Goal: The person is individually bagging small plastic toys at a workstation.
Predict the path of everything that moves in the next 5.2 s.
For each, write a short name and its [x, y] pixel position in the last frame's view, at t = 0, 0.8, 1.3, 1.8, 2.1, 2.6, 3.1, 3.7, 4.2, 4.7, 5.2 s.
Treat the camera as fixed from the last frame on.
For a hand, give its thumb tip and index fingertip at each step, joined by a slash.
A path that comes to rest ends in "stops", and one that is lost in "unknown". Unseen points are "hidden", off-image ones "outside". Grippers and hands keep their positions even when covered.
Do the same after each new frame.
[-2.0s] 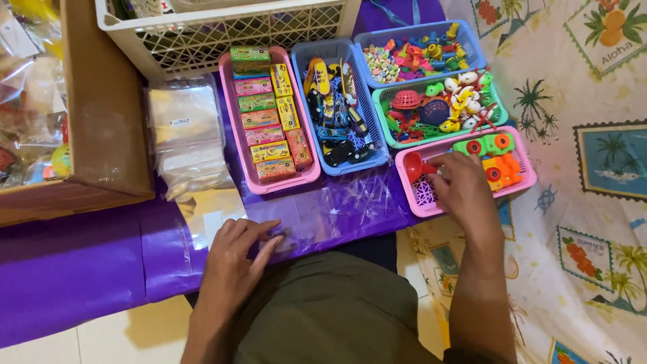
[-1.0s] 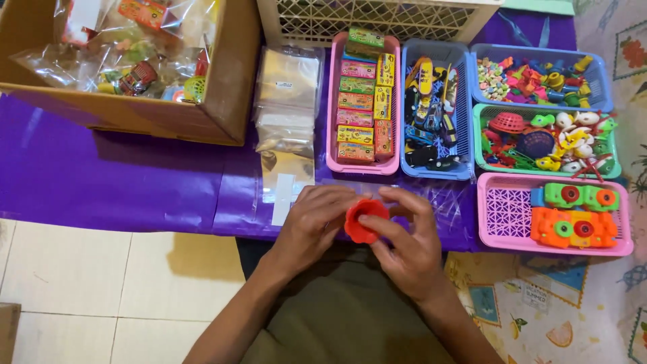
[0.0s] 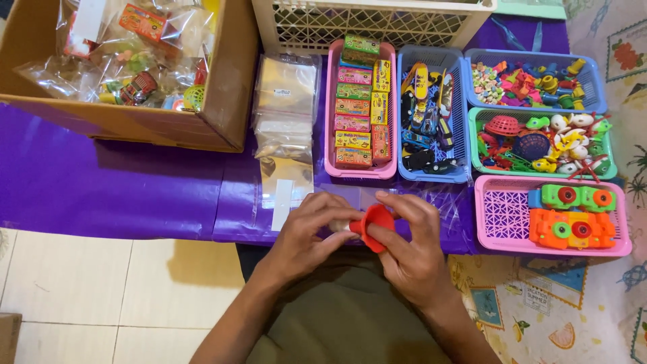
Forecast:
red and white toy trumpet: [362, 226] [352, 227] [323, 229] [299, 232] [305, 229] [306, 229] [319, 222] [327, 222] [327, 222] [329, 223] [335, 219]
left hand: [359, 234]/[363, 215] [352, 236]/[353, 217] [327, 235]/[323, 222] [300, 239]/[303, 221] [302, 234]/[310, 221] [298, 237]/[310, 226] [320, 235]/[326, 209] [324, 232]/[331, 209] [323, 228]/[324, 213] [331, 234]/[334, 208] [323, 228]/[339, 205]
right hand: [369, 231]/[366, 227] [350, 236]/[359, 229] [327, 234]/[331, 231] [307, 234]/[305, 232] [306, 238]/[312, 230] [319, 231]/[309, 228] [321, 227]/[329, 222] [332, 227]/[331, 223] [324, 231]/[332, 224] [329, 231]/[336, 222] [335, 228]/[336, 217]

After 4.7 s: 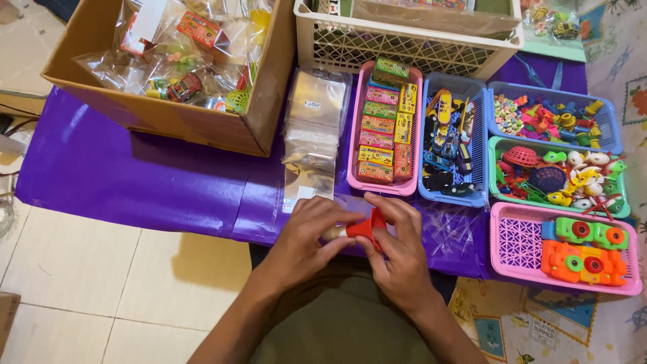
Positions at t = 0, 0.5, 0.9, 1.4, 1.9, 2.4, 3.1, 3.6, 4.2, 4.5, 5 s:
red and white toy trumpet: [356, 231] [362, 228] [364, 232] [352, 210] [347, 208] [343, 212] [344, 215] [340, 218] [338, 229] [338, 226] [335, 221]
left hand: [356, 242]/[362, 217] [350, 235]/[366, 214] [358, 239]/[364, 218] [345, 219]/[350, 209] [356, 220]/[358, 209] [357, 221]/[358, 218] [356, 228]/[359, 214] [357, 232]/[354, 219] [356, 245]/[359, 229] [355, 241]/[357, 226] [358, 233]/[354, 224]
right hand: [358, 238]/[363, 230] [363, 236]/[363, 226] [353, 238]/[364, 237] [382, 240]/[391, 236] [356, 244]/[371, 219] [354, 242]/[373, 214] [364, 240]/[365, 221] [356, 245]/[363, 222] [375, 248]/[346, 226] [353, 247]/[362, 232] [366, 243]/[361, 221]

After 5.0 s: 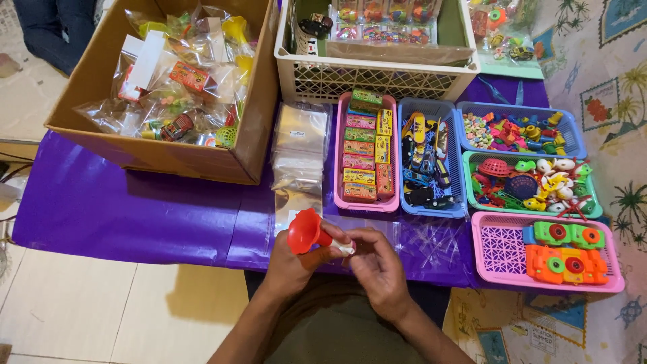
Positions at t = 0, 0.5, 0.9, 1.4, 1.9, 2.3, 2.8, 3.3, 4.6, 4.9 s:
red and white toy trumpet: [322, 239] [329, 231] [337, 222] [361, 237] [363, 242] [360, 242] [364, 245] [359, 243] [427, 222] [404, 247]
clear plastic bag with white header: [349, 222] [349, 222] [349, 222] [349, 222] [349, 222] [349, 222] [349, 222] [349, 222] [348, 234] [346, 236]
left hand: [344, 248]/[340, 241] [339, 245]/[346, 228] [345, 233]/[348, 221] [347, 246]/[345, 222] [345, 251]/[345, 221] [340, 246]/[339, 220] [342, 251]/[340, 221] [342, 252]/[341, 215] [365, 243]/[368, 225] [363, 255]/[365, 239]
right hand: [352, 258]/[347, 237] [362, 249]/[343, 240] [362, 244]/[357, 234] [376, 245]/[385, 222] [382, 248]/[376, 225] [363, 260]/[382, 232] [373, 257]/[378, 234] [367, 252]/[372, 226] [426, 229]/[436, 219] [409, 259]/[413, 245]

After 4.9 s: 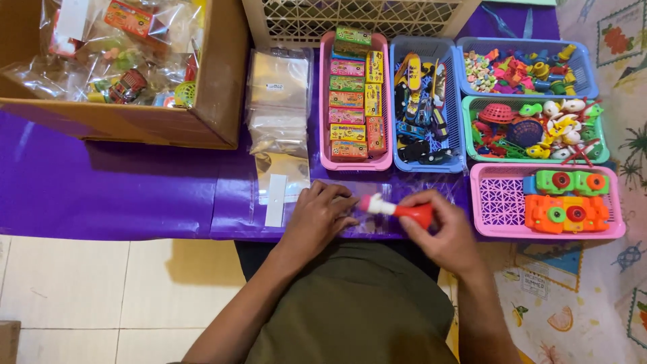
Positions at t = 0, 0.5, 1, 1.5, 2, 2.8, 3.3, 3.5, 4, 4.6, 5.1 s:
red and white toy trumpet: [398, 210] [438, 190] [413, 212] [394, 218] [374, 210] [354, 216] [351, 219] [353, 222] [351, 219] [361, 203] [342, 211]
clear plastic bag with white header: [334, 205] [320, 208] [322, 208] [323, 209] [329, 201] [328, 205] [324, 205] [325, 206] [325, 206] [327, 186] [314, 189]
left hand: [354, 221]/[356, 203] [346, 222]/[347, 204] [350, 213]/[348, 211] [343, 211]/[343, 208] [345, 209]/[345, 204] [344, 207]/[344, 204] [344, 213]/[345, 207] [347, 216]/[345, 209] [344, 217]/[345, 213] [341, 235]/[333, 251] [335, 206]/[328, 170]
right hand: [403, 222]/[408, 207] [441, 199]/[453, 191] [419, 222]/[419, 209] [399, 226]/[397, 215] [385, 219]/[380, 206] [357, 229]/[371, 198] [374, 234]/[365, 215] [383, 228]/[360, 212] [361, 219]/[351, 215] [373, 206]/[373, 202] [348, 220]/[354, 222]

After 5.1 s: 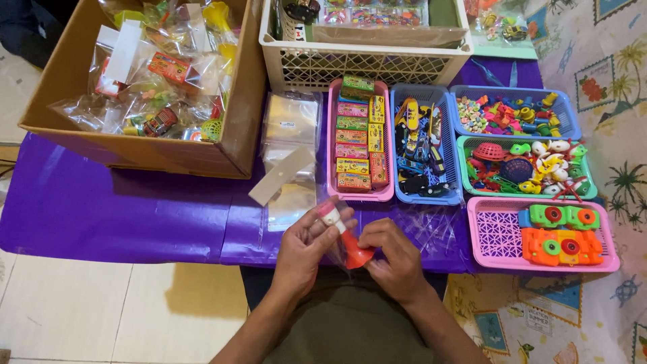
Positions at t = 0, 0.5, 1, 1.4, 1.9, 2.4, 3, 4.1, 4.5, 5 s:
red and white toy trumpet: [346, 236] [334, 226] [335, 226] [341, 218] [346, 212] [347, 213] [351, 213] [329, 235] [335, 239] [334, 242]
clear plastic bag with white header: [320, 214] [312, 209] [318, 207] [329, 197] [340, 186] [335, 188] [339, 194] [310, 218] [316, 224] [313, 226]
left hand: [340, 230]/[334, 197] [334, 228]/[334, 202] [340, 239]/[337, 204] [357, 269]/[334, 203] [337, 240]/[325, 238] [351, 249]/[337, 245] [355, 253]/[342, 250] [312, 212]/[322, 189] [297, 209]/[320, 185] [299, 215]/[322, 199]
right hand: [352, 244]/[357, 246] [359, 238]/[358, 237] [360, 238]/[361, 235] [360, 237]/[363, 242] [355, 235]/[370, 240] [365, 236]/[377, 242] [367, 230]/[376, 232] [349, 242]/[357, 240] [360, 243]/[369, 239] [364, 244]/[369, 243]

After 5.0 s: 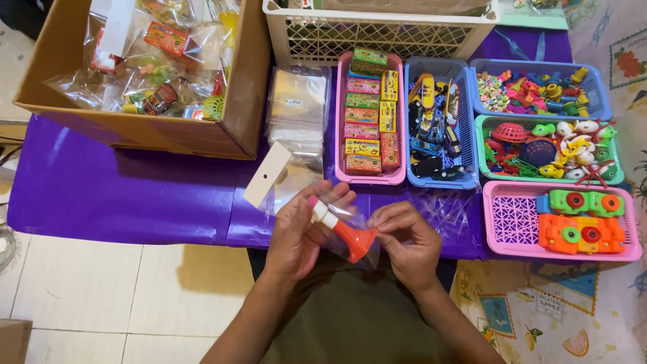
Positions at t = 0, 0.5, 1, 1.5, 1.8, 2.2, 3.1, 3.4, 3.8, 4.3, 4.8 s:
red and white toy trumpet: [341, 229] [339, 227] [346, 232] [340, 229] [335, 225] [332, 221] [315, 213] [310, 210] [319, 213] [314, 210] [336, 219]
left hand: [304, 200]/[328, 183] [309, 198]/[328, 185] [319, 210]/[346, 189] [353, 222]/[363, 209] [328, 205]/[356, 196] [320, 202]/[349, 182] [297, 197]/[324, 177] [291, 190]/[319, 172] [306, 194]/[327, 172] [297, 186]/[316, 170] [344, 209]/[358, 193]
right hand: [372, 231]/[378, 230] [368, 229]/[376, 226] [365, 230]/[376, 227] [367, 231]/[373, 230] [368, 228]/[374, 228] [362, 228]/[370, 226] [350, 234]/[359, 243] [346, 236]/[354, 254] [350, 233]/[369, 219] [359, 232]/[368, 234] [353, 229]/[369, 228]

